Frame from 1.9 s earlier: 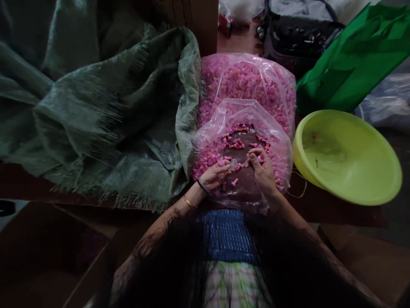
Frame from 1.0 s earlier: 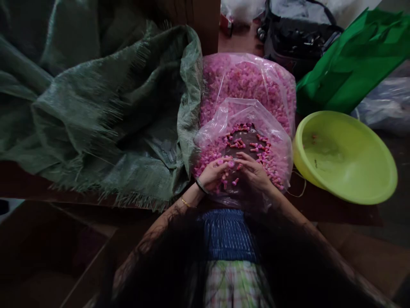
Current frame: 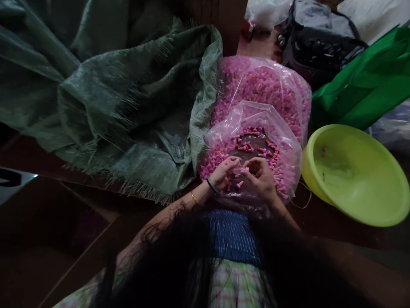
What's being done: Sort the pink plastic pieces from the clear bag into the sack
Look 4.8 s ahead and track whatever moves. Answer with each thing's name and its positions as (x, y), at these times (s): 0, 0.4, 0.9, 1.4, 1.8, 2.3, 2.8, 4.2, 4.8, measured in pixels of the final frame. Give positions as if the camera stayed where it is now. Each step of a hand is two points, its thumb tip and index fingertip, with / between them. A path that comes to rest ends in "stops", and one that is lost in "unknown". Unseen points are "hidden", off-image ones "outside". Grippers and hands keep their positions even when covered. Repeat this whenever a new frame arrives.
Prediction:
small clear plastic holder for pink pieces: (233, 164) (232, 168) (202, 160) hidden hidden hidden hidden hidden hidden
small clear plastic holder for pink pieces: hidden hidden hidden hidden hidden (178, 110) (148, 132) (237, 161) (234, 159)
left hand: (241, 162)/(241, 163) (244, 168)/(242, 167) (207, 155)/(205, 152) (106, 170)/(100, 168) (196, 99)/(192, 88) (188, 118)/(183, 104) (140, 116)/(152, 120) (236, 154)/(238, 150) (243, 161)/(243, 160)
right hand: (240, 173)/(244, 165) (237, 179)/(243, 167) (237, 185)/(236, 172) (254, 158)/(250, 156) (244, 159)/(241, 157) (243, 158)/(240, 156) (245, 158)/(243, 156) (245, 158)/(240, 159) (264, 153)/(260, 152)

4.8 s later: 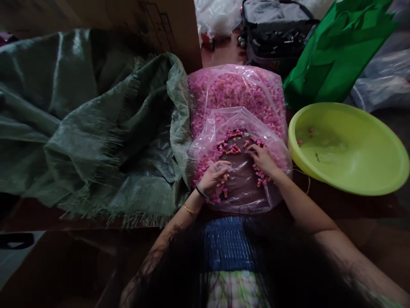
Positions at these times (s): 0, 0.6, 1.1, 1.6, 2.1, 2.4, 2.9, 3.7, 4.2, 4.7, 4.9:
small clear plastic holder for pink pieces: (219, 168) (226, 172) (228, 174) (191, 176) (211, 179) (220, 179) (218, 177) (194, 172) (204, 178) (206, 176) (211, 178)
left hand: (227, 168)/(229, 166) (233, 173)/(233, 171) (234, 174)/(236, 178) (192, 169)/(194, 173) (210, 172)/(215, 167) (223, 171)/(229, 176) (219, 177)/(223, 178) (195, 167)/(196, 163) (210, 179)/(210, 175) (207, 178)/(208, 172) (214, 178)/(214, 175)
right hand: (250, 152)/(246, 152) (230, 170)/(224, 163) (233, 177)/(228, 174) (228, 169)/(222, 165) (221, 174)/(224, 171) (232, 167)/(234, 165) (230, 176)/(230, 175) (210, 193)/(208, 184) (218, 181)/(216, 174) (227, 173)/(227, 164) (224, 177)/(224, 167)

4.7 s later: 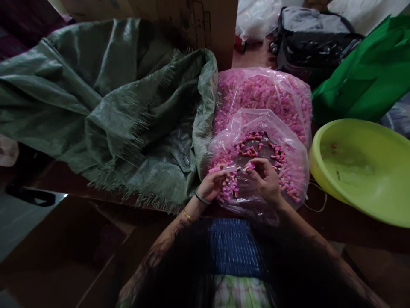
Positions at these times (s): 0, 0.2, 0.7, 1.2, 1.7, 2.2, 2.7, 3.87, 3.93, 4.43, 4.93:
small clear plastic holder for pink pieces: (224, 171) (229, 174) (226, 180) (223, 173) (232, 175) (233, 177) (237, 177) (49, 258) (85, 250) hidden hidden
left hand: (225, 172)/(226, 168) (233, 174)/(232, 172) (237, 182)/(236, 175) (227, 178)/(229, 174) (240, 176)/(242, 169) (236, 175)/(237, 172) (241, 175)/(246, 182) (44, 255)/(34, 271) (73, 250)/(42, 280) (192, 124)/(188, 117) (199, 117)/(197, 112)
right hand: (246, 172)/(247, 163) (243, 174)/(245, 165) (235, 182)/(229, 178) (242, 192)/(241, 191) (247, 181)/(241, 172) (245, 178)/(244, 172) (247, 181)/(243, 170) unknown

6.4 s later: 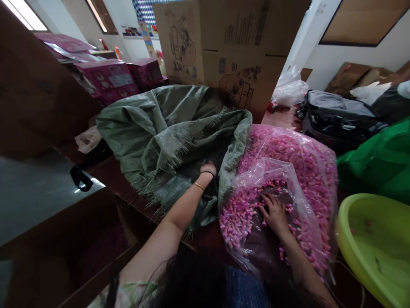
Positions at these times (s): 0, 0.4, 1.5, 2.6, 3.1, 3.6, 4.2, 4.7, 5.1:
small clear plastic holder for pink pieces: hidden (212, 165) (227, 191) (258, 211) (259, 212) (253, 212) (258, 219) (259, 229) (254, 228)
left hand: (217, 163)/(214, 163) (216, 169)/(216, 162) (230, 187)/(234, 181) (264, 213)/(268, 205) (270, 220)/(272, 208) (260, 207)/(262, 208) (269, 229)/(261, 229) (269, 245)/(267, 241) (259, 238)/(257, 237)
right hand: (260, 205)/(261, 196) (260, 204)/(261, 195) (261, 212)/(258, 207) (259, 221)/(261, 213) (264, 221)/(262, 214) (259, 218)/(256, 213) (278, 216)/(279, 214) (267, 219)/(267, 223) (261, 235)/(256, 230)

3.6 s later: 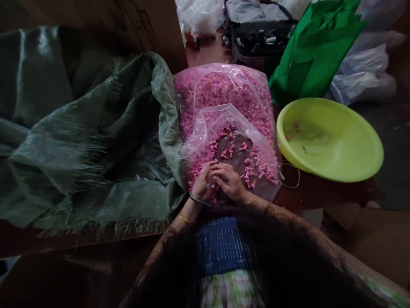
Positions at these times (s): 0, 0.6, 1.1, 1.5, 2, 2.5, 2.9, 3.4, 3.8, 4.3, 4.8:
small clear plastic holder for pink pieces: (210, 174) (217, 176) (223, 183) (218, 186) (208, 172) (204, 183) (192, 188) (201, 189) (200, 190) (192, 177) (192, 187)
left hand: (213, 166)/(218, 164) (228, 179)/(224, 182) (234, 190)/(233, 187) (225, 190)/(224, 190) (207, 158)/(212, 165) (210, 182)/(211, 174) (200, 186)/(202, 185) (215, 192)/(214, 185) (214, 194)/(214, 186) (192, 170)/(201, 166) (201, 187)/(198, 177)
right hand: (216, 175)/(213, 173) (229, 164)/(231, 162) (222, 174)/(225, 175) (224, 187)/(219, 187) (214, 193)/(211, 180) (214, 180)/(215, 180) (228, 172)/(225, 172) (211, 185)/(206, 182) (215, 191)/(209, 189) (206, 187)/(202, 177) (204, 187)/(202, 180)

